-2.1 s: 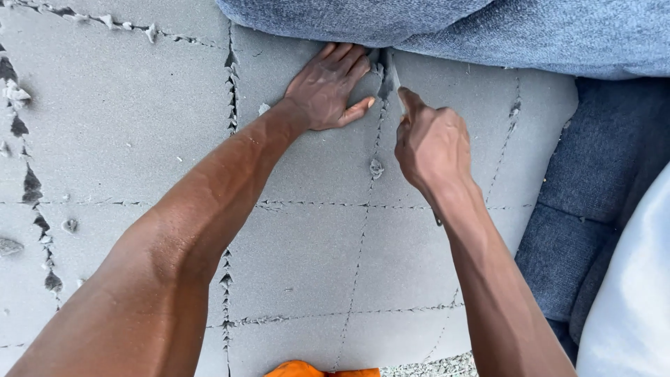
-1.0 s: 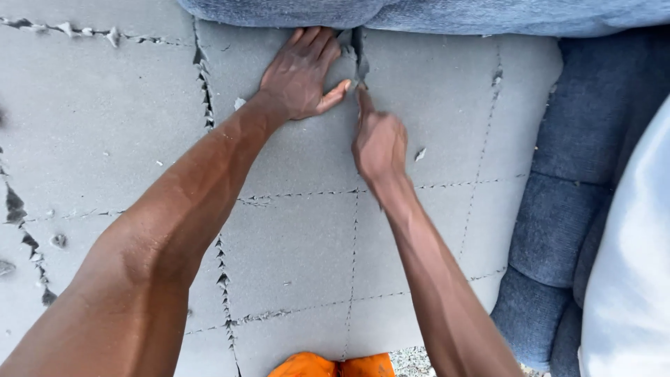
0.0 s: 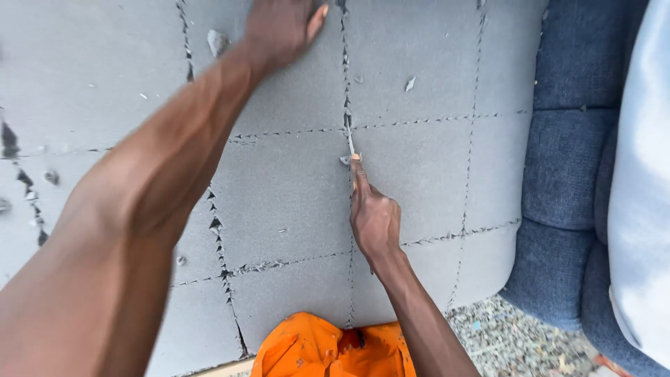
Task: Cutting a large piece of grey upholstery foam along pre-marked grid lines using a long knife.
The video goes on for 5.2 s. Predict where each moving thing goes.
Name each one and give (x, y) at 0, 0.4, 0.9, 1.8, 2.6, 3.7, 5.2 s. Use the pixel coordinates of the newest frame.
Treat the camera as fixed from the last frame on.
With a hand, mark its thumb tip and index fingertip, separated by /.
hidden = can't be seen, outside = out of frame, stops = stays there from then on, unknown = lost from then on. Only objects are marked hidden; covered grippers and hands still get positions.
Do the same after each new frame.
long thin knife blade: (359, 197) (356, 172) (352, 233) (375, 328) (353, 239) (358, 353) (294, 286)
right hand: (358, 190)/(355, 159) (350, 166)/(348, 138) (352, 220)/(350, 191) (372, 330)/(377, 302) (351, 223)/(353, 203) (354, 342)/(358, 319) (310, 278)/(312, 269)

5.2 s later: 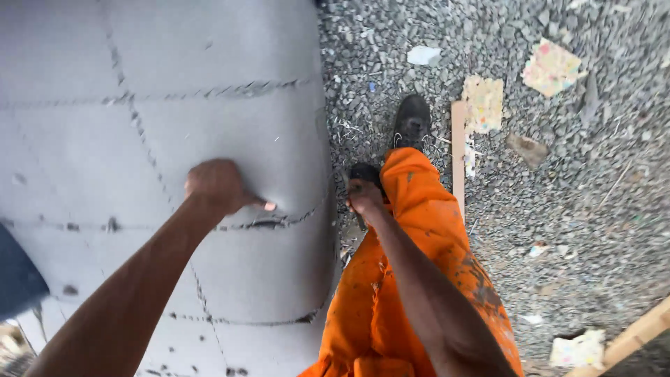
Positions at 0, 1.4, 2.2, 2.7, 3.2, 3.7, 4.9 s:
long thin knife blade: (356, 207) (341, 209) (348, 248) (337, 240) (316, 269) (292, 321) (333, 286)
left hand: (271, 210)/(229, 189) (275, 217)/(229, 202) (270, 212)/(240, 198) (270, 211)/(240, 195) (276, 207)/(245, 192) (281, 211)/(252, 192) (279, 214)/(244, 195)
right hand: (350, 190)/(349, 180) (335, 186)/(333, 180) (334, 224)/(334, 214) (327, 215)/(326, 207) (313, 239)/(309, 234) (274, 273)/(284, 257) (309, 263)/(309, 249)

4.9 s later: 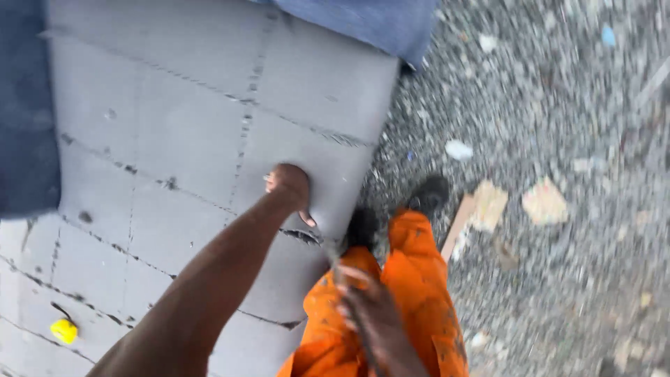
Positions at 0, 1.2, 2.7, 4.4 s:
long thin knife blade: (351, 306) (63, 14) (74, 14) (200, 61)
left hand: (313, 229)/(288, 201) (77, 44)/(61, 37) (97, 42)/(90, 37) unknown
right hand: (341, 282)/(339, 270) (47, 16)/(46, 12) (54, 16)/(58, 22) (180, 56)/(160, 48)

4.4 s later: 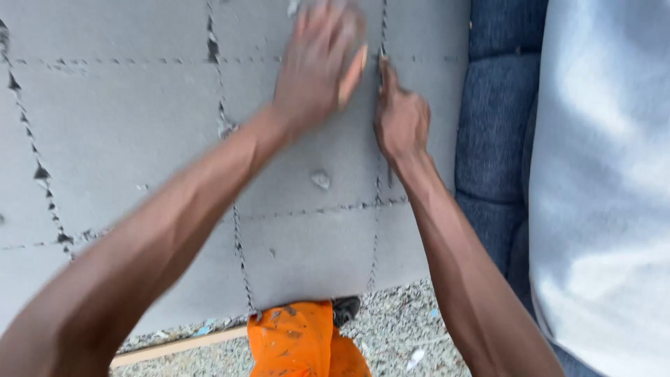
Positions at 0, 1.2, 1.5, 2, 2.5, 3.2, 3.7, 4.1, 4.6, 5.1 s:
long thin knife blade: (386, 115) (377, 233) (377, 289) (369, 295) (368, 317) (351, 344) (319, 252) (318, 225) (331, 241) (328, 268)
right hand: (384, 86)/(386, 55) (378, 214)/(384, 190) (375, 276)/(379, 254) (371, 284)/(376, 265) (367, 303)/(371, 286) (349, 347)/(357, 324) (333, 244)/(335, 234) (335, 221)/(334, 213) (345, 236)/(344, 228) (344, 259)/(343, 247)

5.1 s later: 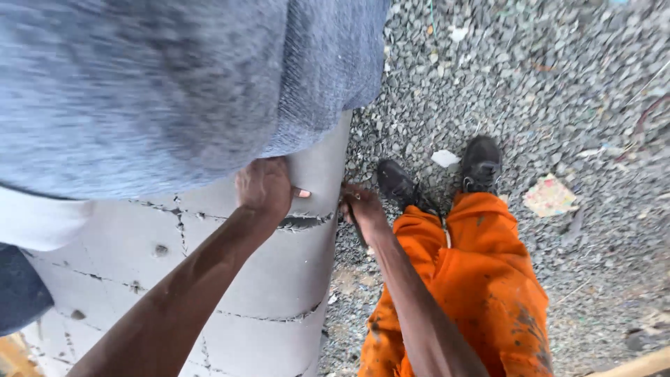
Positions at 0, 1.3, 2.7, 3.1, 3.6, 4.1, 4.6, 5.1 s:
long thin knife blade: (352, 215) (307, 272) (520, 360) (483, 346) (381, 321) (352, 239) outside outside
left hand: (289, 191)/(277, 181) (294, 168)/(295, 162) (370, 275)/(364, 292) (356, 263)/(358, 258) (359, 223)/(359, 223) (265, 319)/(297, 296) outside (3, 158)/outside
right hand: (350, 194)/(345, 184) (301, 247)/(299, 236) (502, 340)/(490, 326) (472, 343)/(470, 346) (361, 303)/(365, 309) (355, 265)/(358, 231) outside outside

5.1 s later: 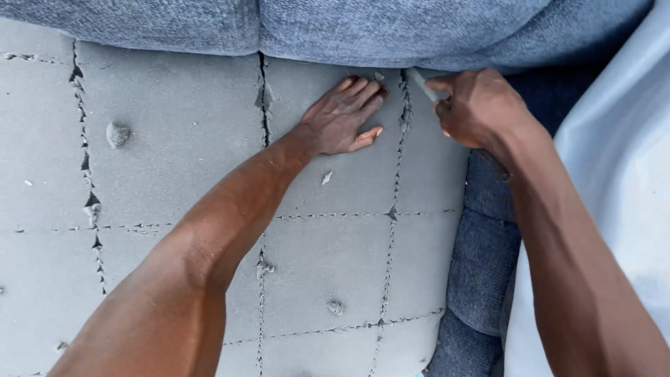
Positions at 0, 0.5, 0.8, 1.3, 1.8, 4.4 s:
long thin knife blade: (456, 124) (424, 121) (434, 127) (436, 129) (418, 129) hidden
left hand: (381, 132)/(382, 97) (382, 134)/(383, 99) (381, 134)/(380, 97) (385, 135)/(383, 105) (386, 135)/(386, 102) (319, 230)/(333, 226)
right hand: (435, 104)/(427, 85) (405, 104)/(402, 98) (422, 107)/(426, 106) (413, 110)/(419, 111) (407, 113)/(401, 104) outside

